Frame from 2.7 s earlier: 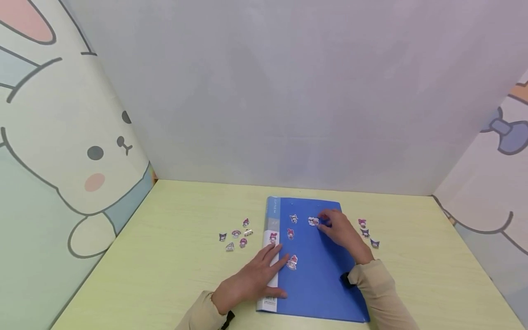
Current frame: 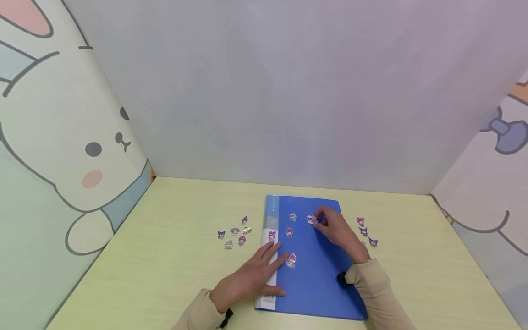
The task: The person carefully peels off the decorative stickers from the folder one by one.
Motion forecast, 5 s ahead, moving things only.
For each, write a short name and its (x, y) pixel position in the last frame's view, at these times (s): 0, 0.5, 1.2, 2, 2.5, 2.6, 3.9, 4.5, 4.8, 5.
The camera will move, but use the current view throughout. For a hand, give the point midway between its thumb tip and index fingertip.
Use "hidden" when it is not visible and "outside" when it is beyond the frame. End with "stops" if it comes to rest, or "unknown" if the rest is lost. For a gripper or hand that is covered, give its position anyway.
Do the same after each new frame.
purple and white cartoon sticker: (312, 219) (312, 219) (312, 219) (311, 218) (312, 221) (312, 221) (330, 226) (340, 229) (346, 231) (352, 234)
right hand: (317, 223) (316, 222) (316, 221) (315, 218) (318, 222) (319, 222) (337, 231) (348, 234) (354, 236) (360, 239)

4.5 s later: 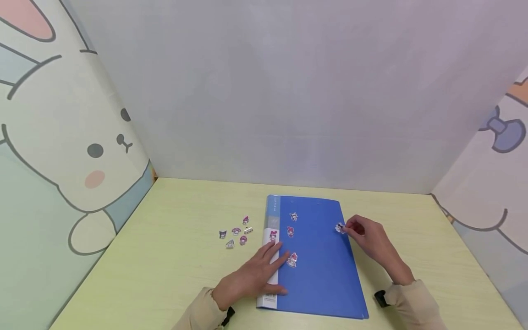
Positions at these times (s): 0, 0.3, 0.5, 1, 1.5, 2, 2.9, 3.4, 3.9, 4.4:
purple and white cartoon sticker: (341, 228) (347, 230) (353, 233) (364, 238) (375, 247) (378, 254) stops
right hand: (348, 233) (355, 235) (360, 238) (373, 242) (383, 251) (385, 257) (375, 247) (360, 237) (345, 228) (336, 225)

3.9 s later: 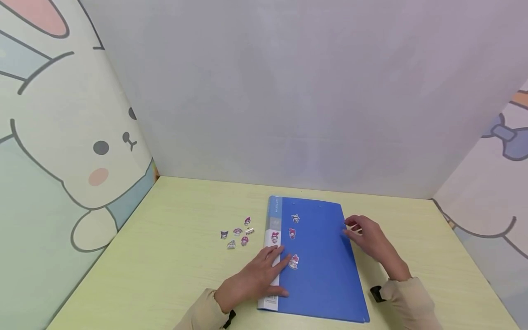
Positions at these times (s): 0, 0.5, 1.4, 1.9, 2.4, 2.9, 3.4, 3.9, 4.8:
small dark-eared character sticker: (295, 218) (295, 218) (295, 218) (295, 218) (295, 218) (296, 219) (295, 218) (296, 219) (309, 222)
right hand: (347, 231) (339, 228) (320, 222) (312, 220) (303, 219) (298, 220) (298, 221) (297, 218) (311, 224)

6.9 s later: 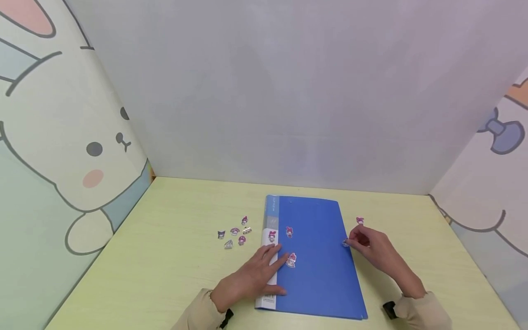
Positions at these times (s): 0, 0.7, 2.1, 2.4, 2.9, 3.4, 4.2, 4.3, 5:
small dark-eared character sticker: (346, 243) (363, 253) (370, 262) stops
right hand: (352, 245) (369, 255) (373, 261) (364, 254) (351, 249) (339, 248) (318, 250) (316, 251) (298, 257)

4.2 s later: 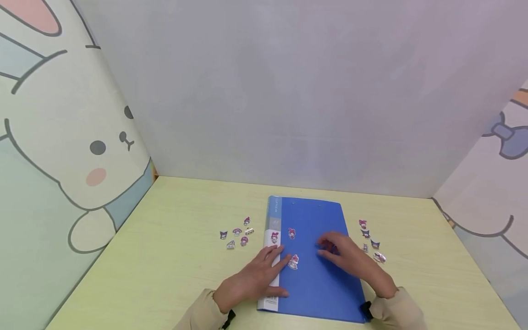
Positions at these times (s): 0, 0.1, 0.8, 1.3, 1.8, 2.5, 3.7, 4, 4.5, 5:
pink and white bunny sticker: (294, 262) (294, 262) (294, 262) (294, 262) (293, 262) (294, 263) (311, 249) (319, 245) (334, 239) (350, 235)
right hand: (321, 253) (319, 253) (301, 259) (298, 262) (297, 264) (295, 264) (316, 250) (323, 247) (335, 238) (347, 233)

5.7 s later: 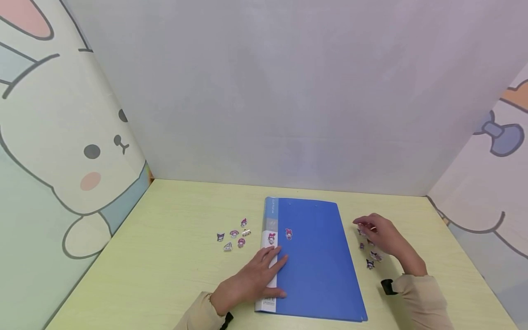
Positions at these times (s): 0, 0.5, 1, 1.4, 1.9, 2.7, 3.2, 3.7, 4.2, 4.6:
pink and white bunny sticker: (363, 231) (372, 233) (374, 233) (375, 232) hidden hidden (376, 232) stops
right hand: (360, 230) (370, 229) (374, 233) (376, 233) (373, 231) (349, 227) (337, 228) (325, 228) (314, 229) (304, 232)

